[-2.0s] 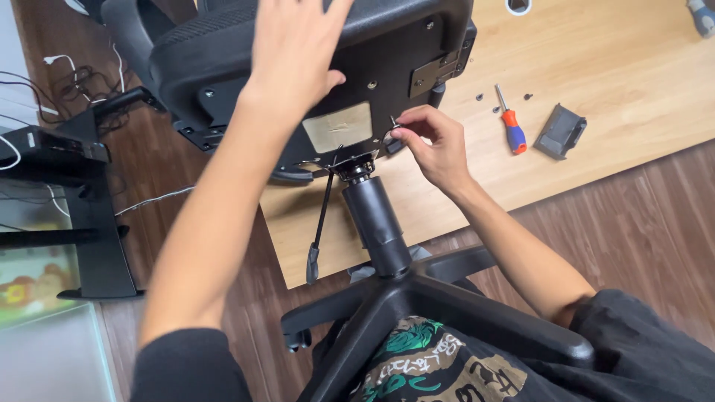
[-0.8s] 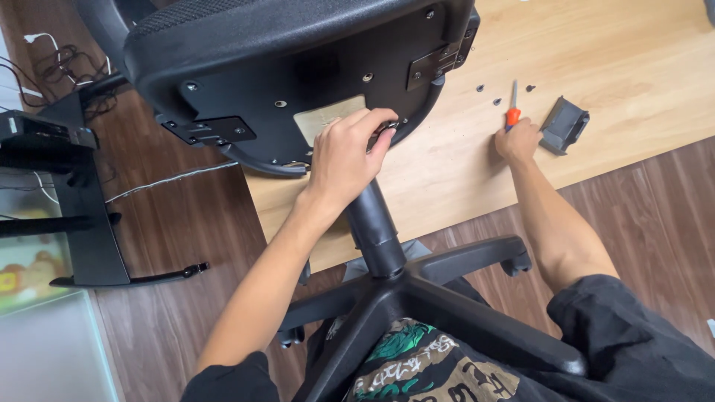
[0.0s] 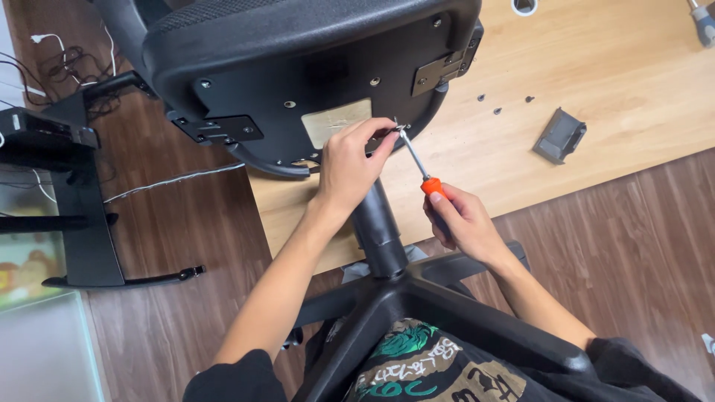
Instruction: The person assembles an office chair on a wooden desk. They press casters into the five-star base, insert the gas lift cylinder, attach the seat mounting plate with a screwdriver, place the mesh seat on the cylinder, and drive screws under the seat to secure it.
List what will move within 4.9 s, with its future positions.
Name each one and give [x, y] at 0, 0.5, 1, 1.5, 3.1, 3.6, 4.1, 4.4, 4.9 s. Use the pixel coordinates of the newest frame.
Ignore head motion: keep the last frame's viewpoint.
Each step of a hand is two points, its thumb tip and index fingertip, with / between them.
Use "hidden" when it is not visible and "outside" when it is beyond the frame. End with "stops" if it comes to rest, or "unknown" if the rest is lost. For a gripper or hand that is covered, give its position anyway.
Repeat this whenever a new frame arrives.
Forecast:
black mesh office chair: [318, 87] [318, 87] [318, 87] [318, 87] [318, 87] [321, 91] [323, 87] [338, 90] [338, 101]
left hand: [394, 136]/[391, 125] [392, 139]/[390, 129] [391, 140]/[389, 130] [392, 140]/[390, 129] [376, 109]/[376, 73] [308, 59]/[318, 6] [306, 68]/[314, 25] [317, 93]/[374, 10] [322, 102]/[394, 33]
right hand: [435, 193]/[430, 212] [437, 196]/[431, 216] [437, 198]/[427, 217] [434, 199]/[423, 219] [423, 202]/[414, 207] [424, 204]/[415, 209] [423, 200]/[414, 208] [422, 199]/[412, 206] [426, 201]/[413, 213]

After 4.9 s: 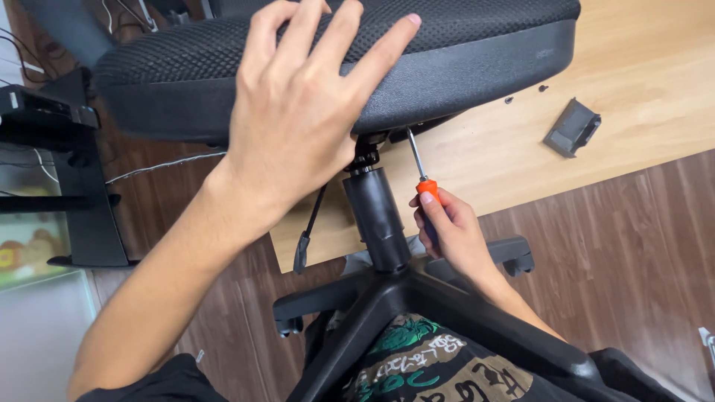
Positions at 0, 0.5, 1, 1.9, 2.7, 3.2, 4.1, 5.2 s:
left hand: [325, 89]/[398, 17] [316, 96]/[388, 25] [322, 108]/[387, 21] [326, 102]/[394, 22] [327, 99]/[397, 22] [326, 101]/[395, 25] [322, 99]/[392, 25] [328, 109]/[396, 27]
right hand: [427, 195]/[414, 207] [427, 195]/[414, 200] [435, 188]/[407, 192] [431, 197]/[421, 192] [429, 207]/[426, 193] [424, 206]/[411, 191] [424, 208]/[419, 200] [446, 185]/[422, 196]

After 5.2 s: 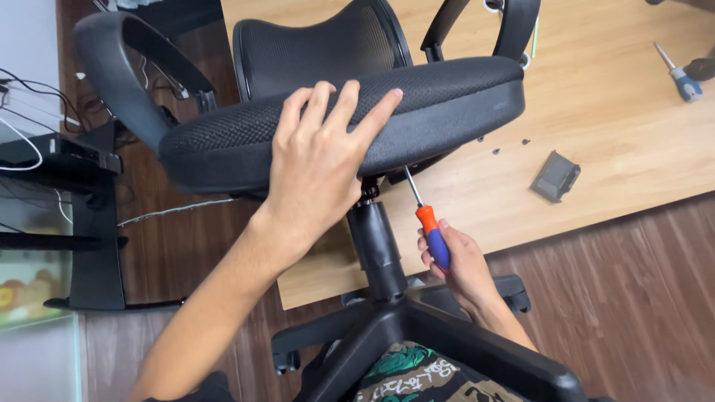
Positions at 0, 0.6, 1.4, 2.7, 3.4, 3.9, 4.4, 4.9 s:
right hand: [443, 222]/[421, 233] [442, 222]/[409, 234] [446, 225]/[422, 241] [423, 229]/[422, 226] [435, 221]/[424, 219] [429, 218]/[426, 212] [434, 204]/[420, 207] [435, 204]/[415, 220]

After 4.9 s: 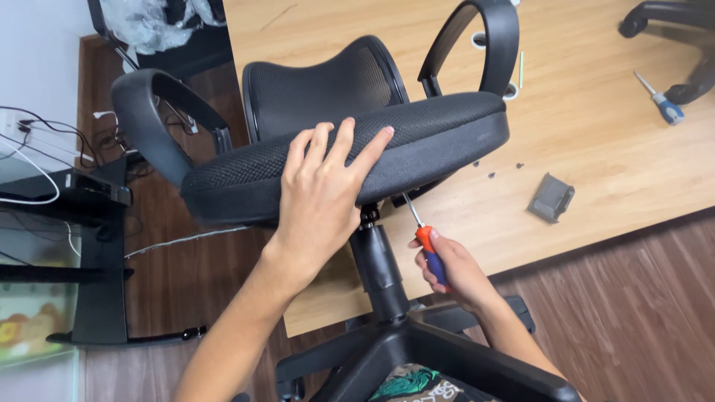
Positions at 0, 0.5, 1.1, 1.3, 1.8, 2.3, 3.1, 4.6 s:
orange and blue screwdriver: [426, 238] [422, 237] [415, 242] [420, 238] [422, 237] [422, 241] [420, 240] [470, 219]
black mesh office chair: [349, 168] [351, 164] [353, 165] [351, 165] [351, 167] [350, 168] [350, 167] [363, 166]
right hand: [432, 232]/[414, 247] [432, 230]/[413, 243] [424, 232]/[397, 240] [417, 243]/[416, 248] [426, 236]/[410, 238] [433, 233]/[412, 239] [428, 241]/[413, 249] [458, 224]/[458, 227]

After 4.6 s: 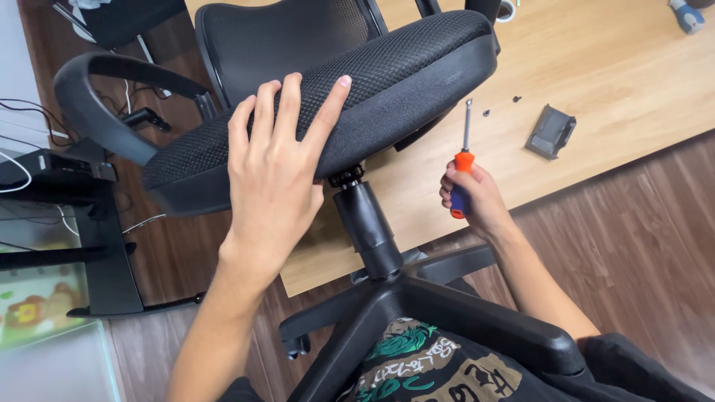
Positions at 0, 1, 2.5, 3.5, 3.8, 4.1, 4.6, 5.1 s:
orange and blue screwdriver: [464, 163] [502, 151] [446, 196] [399, 222] [388, 229] [403, 244] [340, 202] [341, 200]
black mesh office chair: [330, 123] [375, 130] [366, 148] [355, 155] [355, 153] [353, 157] [373, 126] [357, 143]
small dark screw: [486, 113] [486, 113] hidden hidden hidden hidden [288, 215] [291, 216]
left hand: [295, 156]/[339, 77] [487, 109]/[516, 73] [263, 206]/[276, 134] [283, 173]/[302, 112] [282, 168]/[298, 113] [277, 182]/[291, 130] [240, 188]/[200, 158] [217, 194]/[193, 161]
right hand: [451, 171]/[451, 173] [491, 155]/[488, 158] [430, 212]/[428, 210] [383, 241]/[382, 234] [374, 254]/[372, 249] [381, 261]/[375, 252] [345, 195]/[328, 189] [345, 189]/[326, 187]

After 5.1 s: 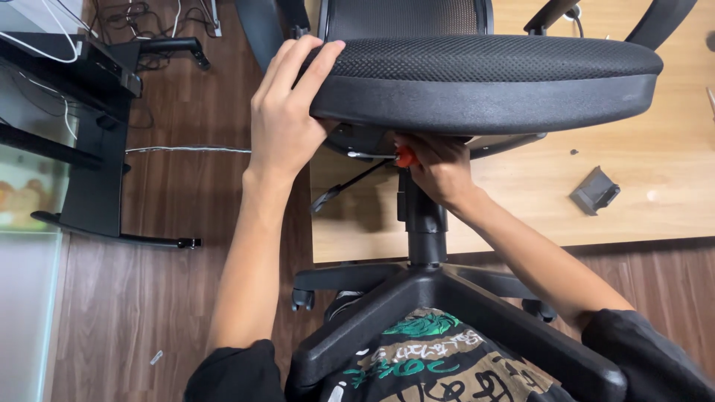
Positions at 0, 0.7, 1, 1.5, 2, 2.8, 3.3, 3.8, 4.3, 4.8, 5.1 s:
orange and blue screwdriver: [404, 156] [404, 150] [402, 145] [406, 150] [407, 150] [409, 200] [407, 194] [405, 196] [396, 195] [403, 199] [406, 200]
black mesh office chair: [464, 98] [463, 96] [467, 93] [469, 95] [468, 97] [476, 90] stops
left hand: [319, 93]/[336, 41] [309, 87]/[339, 37] [325, 85]/[341, 40] [324, 84]/[354, 30] [322, 89]/[350, 35] [359, 98]/[337, 28] [359, 99]/[335, 28] [355, 101]/[336, 29] [356, 103]/[336, 34] stops
right hand: [410, 149]/[399, 137] [411, 144]/[398, 135] [410, 142]/[398, 129] [411, 147]/[401, 134] [397, 138]/[408, 138] [412, 200]/[392, 208] [407, 195]/[392, 209] [409, 193]/[398, 201] [399, 192]/[391, 198] [397, 179]/[396, 202] [391, 187]/[415, 202]

